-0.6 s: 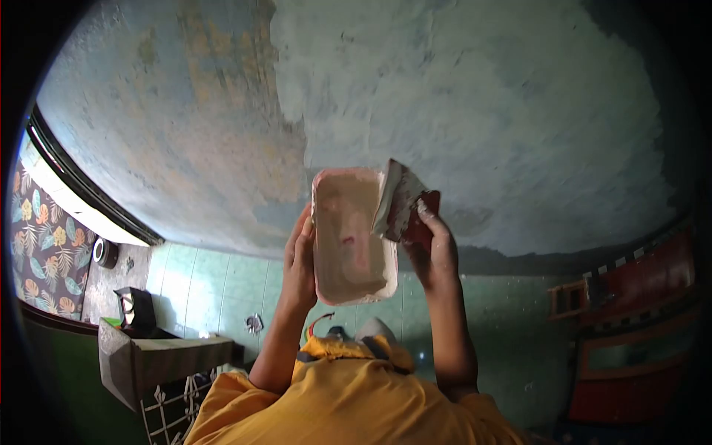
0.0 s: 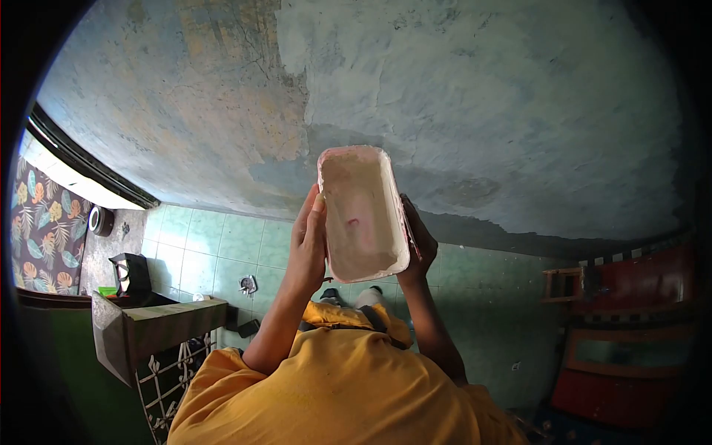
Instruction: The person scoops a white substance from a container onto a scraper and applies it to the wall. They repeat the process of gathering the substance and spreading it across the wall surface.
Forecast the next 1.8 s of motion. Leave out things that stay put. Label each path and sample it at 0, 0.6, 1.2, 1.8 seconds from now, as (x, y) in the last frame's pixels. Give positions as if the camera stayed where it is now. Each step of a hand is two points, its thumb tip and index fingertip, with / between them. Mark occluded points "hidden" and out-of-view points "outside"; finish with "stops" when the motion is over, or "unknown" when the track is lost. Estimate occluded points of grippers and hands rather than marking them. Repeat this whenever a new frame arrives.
pink plastic container: (363, 215) (359, 225) (352, 229) (343, 238)
red scraper: (409, 231) (450, 199) (432, 217) (378, 267)
left hand: (318, 201)/(327, 184) (325, 200)/(330, 176) (368, 209)/(352, 165) (375, 209)/(363, 192)
right hand: (398, 225)/(403, 201) (456, 204)/(464, 194) (433, 206)/(447, 187) (380, 256)/(382, 237)

